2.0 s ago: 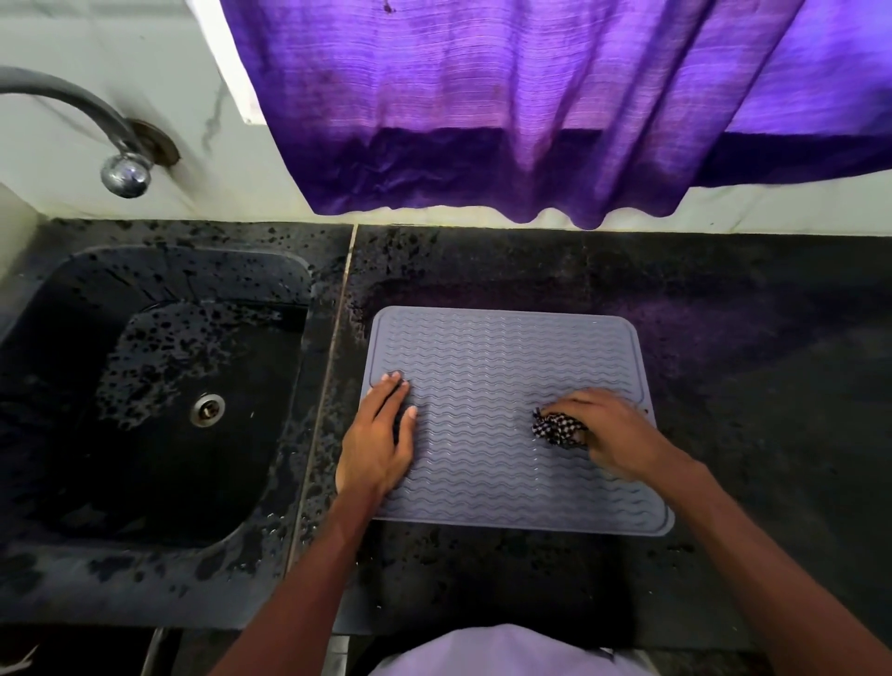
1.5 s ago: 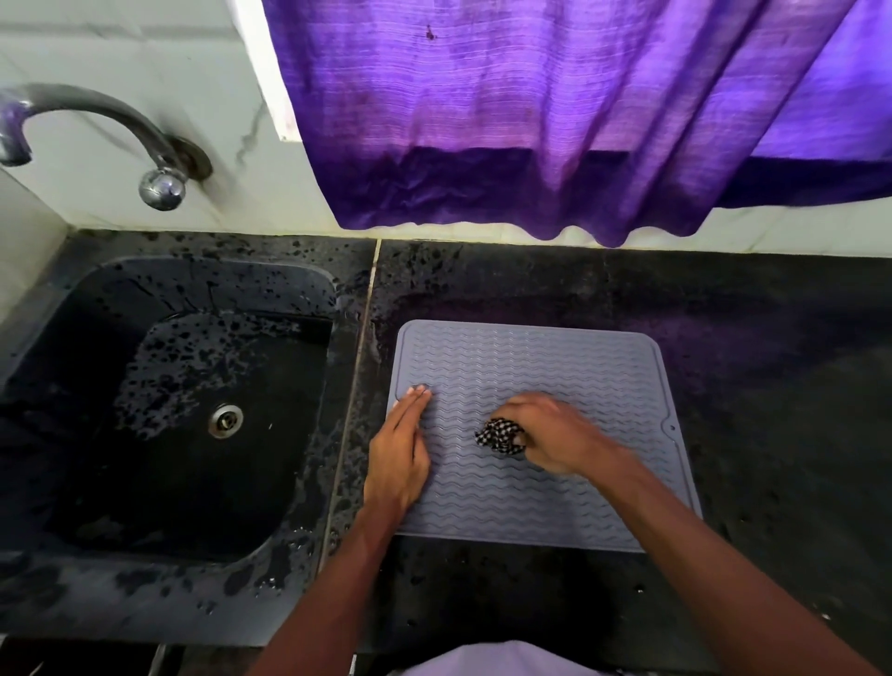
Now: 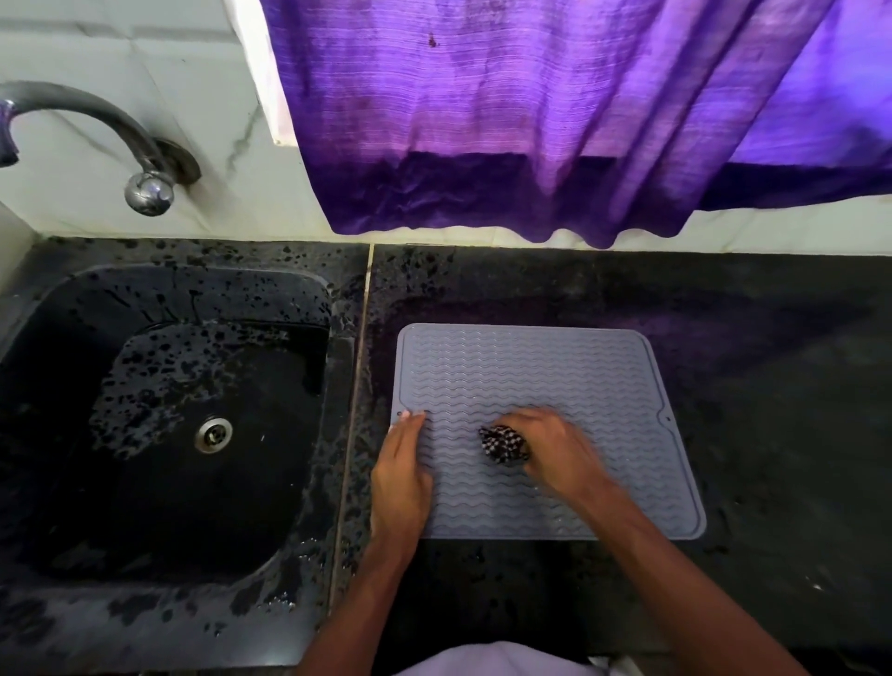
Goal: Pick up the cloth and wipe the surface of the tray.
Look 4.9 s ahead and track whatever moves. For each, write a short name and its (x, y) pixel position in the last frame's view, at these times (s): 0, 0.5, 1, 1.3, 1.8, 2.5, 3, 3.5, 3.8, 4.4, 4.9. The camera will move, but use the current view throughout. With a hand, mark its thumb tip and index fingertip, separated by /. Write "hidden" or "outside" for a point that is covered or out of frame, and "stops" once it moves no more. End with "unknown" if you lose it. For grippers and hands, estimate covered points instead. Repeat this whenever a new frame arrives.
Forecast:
black-and-white checkered cloth: (505, 443) (611, 436) (510, 440) (564, 439) (609, 422) (622, 426) (618, 409) (664, 426) (635, 414) (632, 416) (650, 419)
left hand: (403, 465)/(418, 416) (438, 439)/(432, 416) (449, 436)/(437, 406) (446, 435)/(436, 407) stops
right hand: (529, 465)/(494, 423) (636, 447)/(597, 427) (535, 446)/(504, 424) (585, 448)/(555, 430) (634, 435)/(603, 414) (641, 440)/(615, 417) (637, 432)/(612, 396) (682, 442)/(654, 416) (656, 434)/(623, 407) (650, 430)/(616, 407) (648, 424)/(631, 417)

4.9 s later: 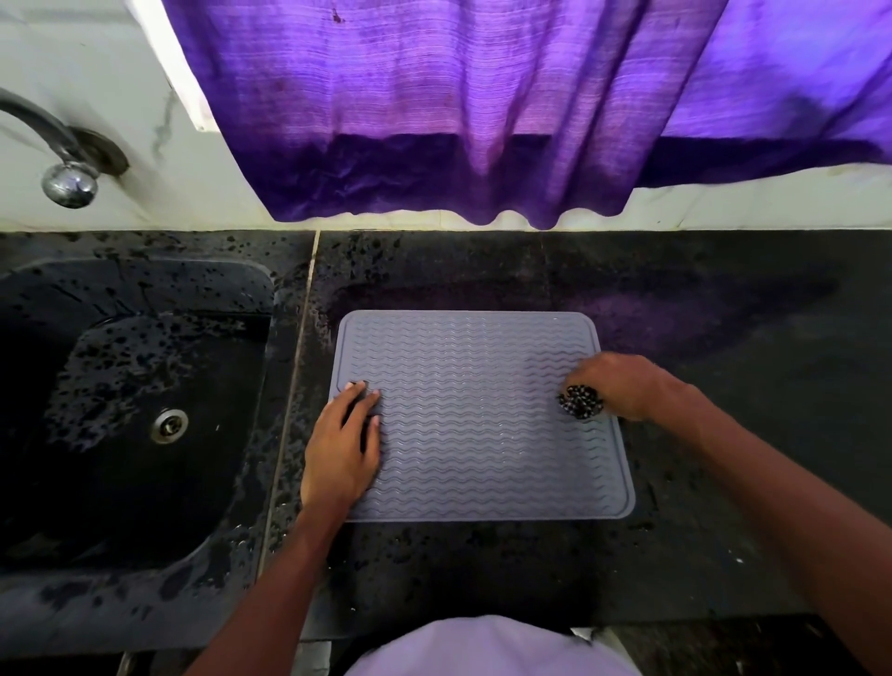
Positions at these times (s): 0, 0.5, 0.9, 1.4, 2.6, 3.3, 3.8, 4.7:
black-and-white checkered cloth: (581, 400) (542, 391) (609, 398) (610, 420) (608, 496) (552, 481) (426, 486) (368, 483)
left hand: (372, 419)/(371, 396) (373, 419)/(370, 396) (372, 418)/(371, 396) (374, 420)/(371, 398) (367, 428)/(364, 404) (374, 420)/(372, 397) (372, 419)/(371, 394) (331, 449)/(329, 427)
right hand: (578, 405)/(565, 399) (555, 393)/(535, 389) (617, 399)/(594, 392) (631, 431)/(593, 406) (634, 528)/(606, 484) (604, 509)/(549, 467) (464, 495)/(414, 463) (411, 511)/(365, 467)

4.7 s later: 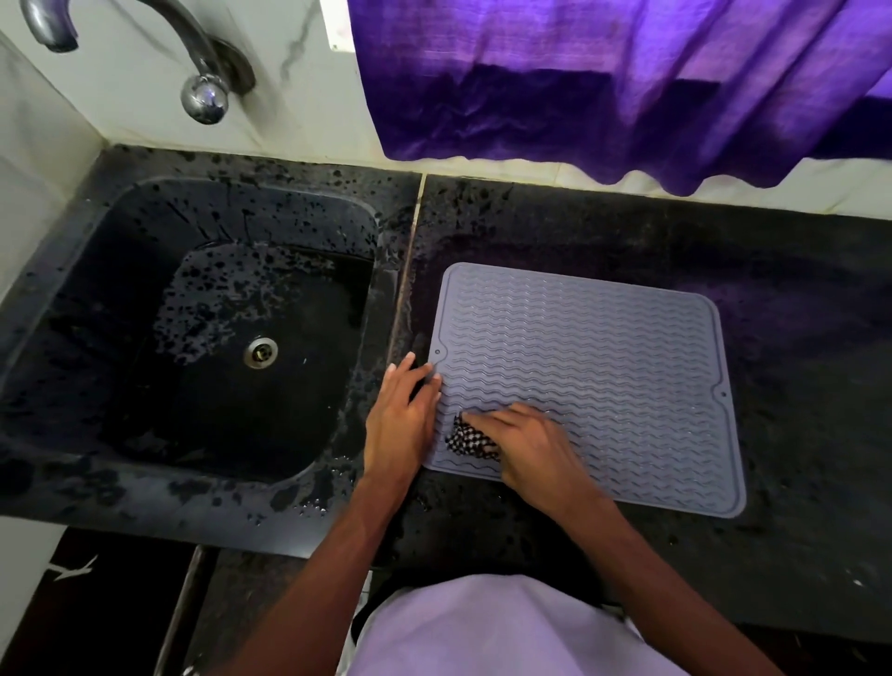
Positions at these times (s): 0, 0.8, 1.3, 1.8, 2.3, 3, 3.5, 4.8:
black-and-white checkered cloth: (471, 438) (452, 415) (605, 403) (525, 398) (532, 378) (507, 383) (545, 399) (565, 395)
left hand: (428, 398)/(428, 376) (429, 386)/(438, 367) (448, 381)/(459, 346) (452, 373)/(458, 346) (490, 389)/(469, 349) (491, 386)/(466, 346) (487, 387)/(462, 344) (457, 391)/(463, 355)
right hand: (512, 472)/(471, 421) (477, 427)/(447, 403) (623, 424)/(599, 384) (550, 422)/(521, 383) (548, 393)/(524, 360) (527, 403)/(505, 369) (573, 424)/(537, 378) (586, 407)/(562, 388)

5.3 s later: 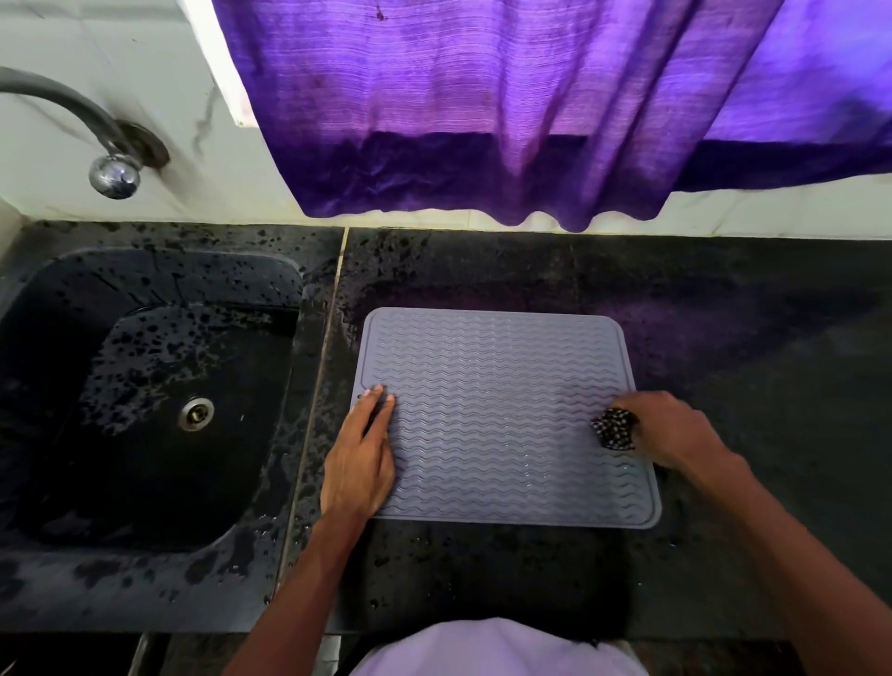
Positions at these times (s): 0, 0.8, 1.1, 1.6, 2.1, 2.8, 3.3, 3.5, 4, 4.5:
black-and-white checkered cloth: (615, 429) (418, 439) (519, 436) (583, 442) (567, 477) (489, 488) (415, 489) (389, 500) (378, 460) (391, 418)
left hand: (380, 433)/(386, 398) (362, 435)/(378, 400) (359, 440)/(379, 401) (387, 423)/(384, 399) (389, 422)/(384, 399) (387, 420)/(382, 397) (373, 409)/(385, 400) (369, 407)/(385, 400) (346, 394)/(381, 392) (363, 410)/(345, 369)
right hand: (622, 431)/(607, 419) (444, 438)/(415, 421) (538, 448)/(512, 424) (617, 473)/(580, 429) (605, 517)/(562, 462) (529, 511)/(478, 470) (459, 504)/(407, 464) (430, 513)/(380, 477) (417, 482)/(373, 444) (411, 434)/(381, 402)

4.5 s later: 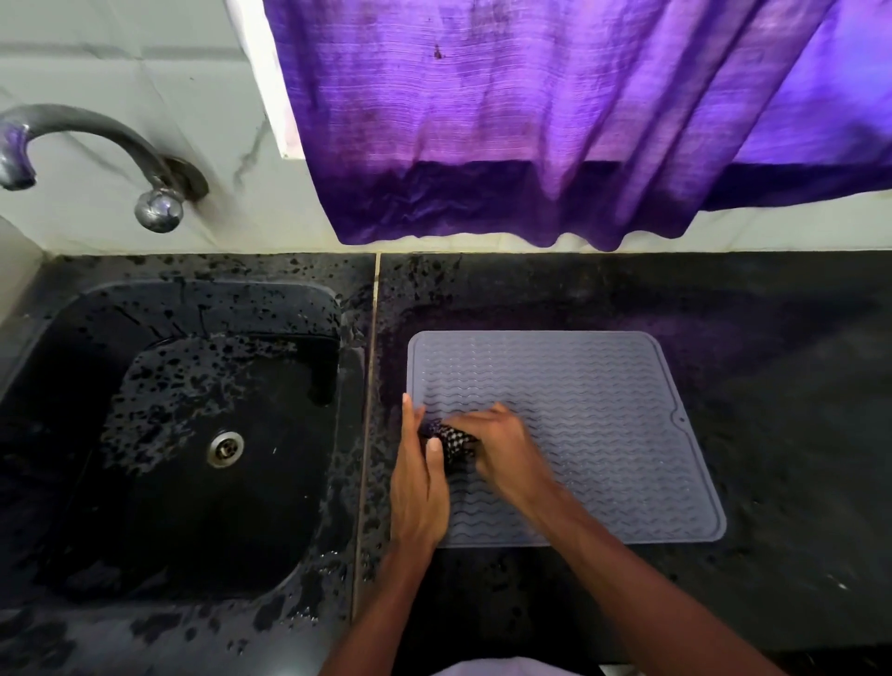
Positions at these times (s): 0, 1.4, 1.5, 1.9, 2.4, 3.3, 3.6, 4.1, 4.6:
black-and-white checkered cloth: (452, 443) (439, 357) (439, 357) (480, 346) (490, 363) (490, 433) (494, 461) (506, 511) (535, 507)
left hand: (434, 436)/(408, 395) (468, 446)/(444, 417) (472, 447)/(447, 419) (474, 448)/(449, 420) (474, 446)/(450, 420) (454, 451)/(448, 421) (449, 457)/(449, 421) (449, 457)/(448, 424) (462, 434)/(452, 406)
right hand: (472, 458)/(441, 427) (462, 368)/(430, 345) (462, 368)/(432, 346) (500, 351)/(479, 349) (511, 370)/(482, 357) (517, 437)/(482, 422) (527, 475)/(485, 446) (549, 535)/(497, 496) (573, 532)/(525, 486)

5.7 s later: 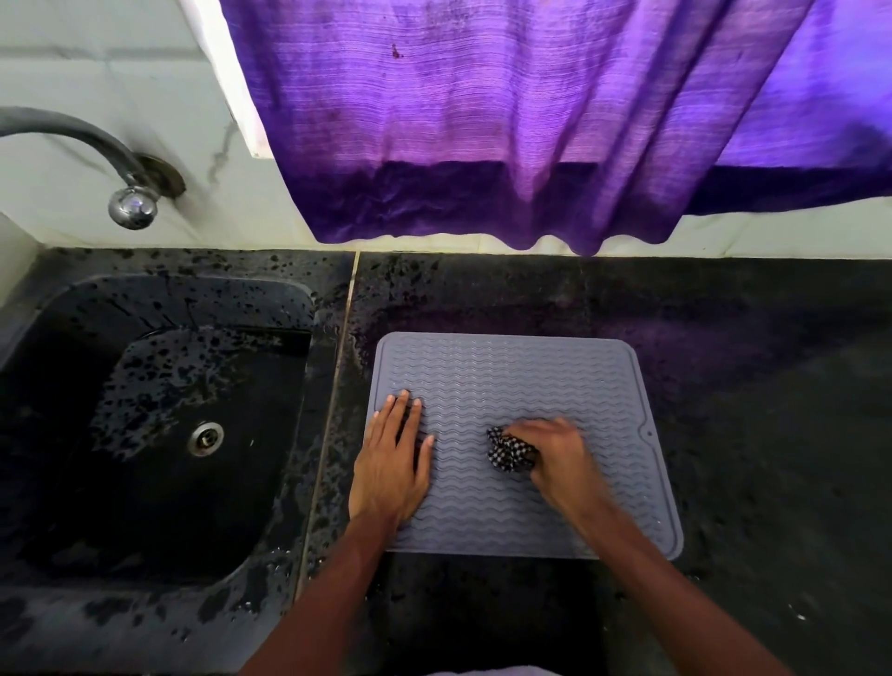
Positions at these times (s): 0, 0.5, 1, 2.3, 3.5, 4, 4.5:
black-and-white checkered cloth: (511, 450) (510, 405) (509, 377) (548, 363) (563, 477) (562, 521) (580, 531)
right hand: (540, 467)/(501, 432) (532, 413)/(500, 393) (529, 384)/(501, 369) (573, 368)/(546, 352) (598, 500)/(552, 462) (603, 551)/(553, 505) (621, 559)/(568, 513)

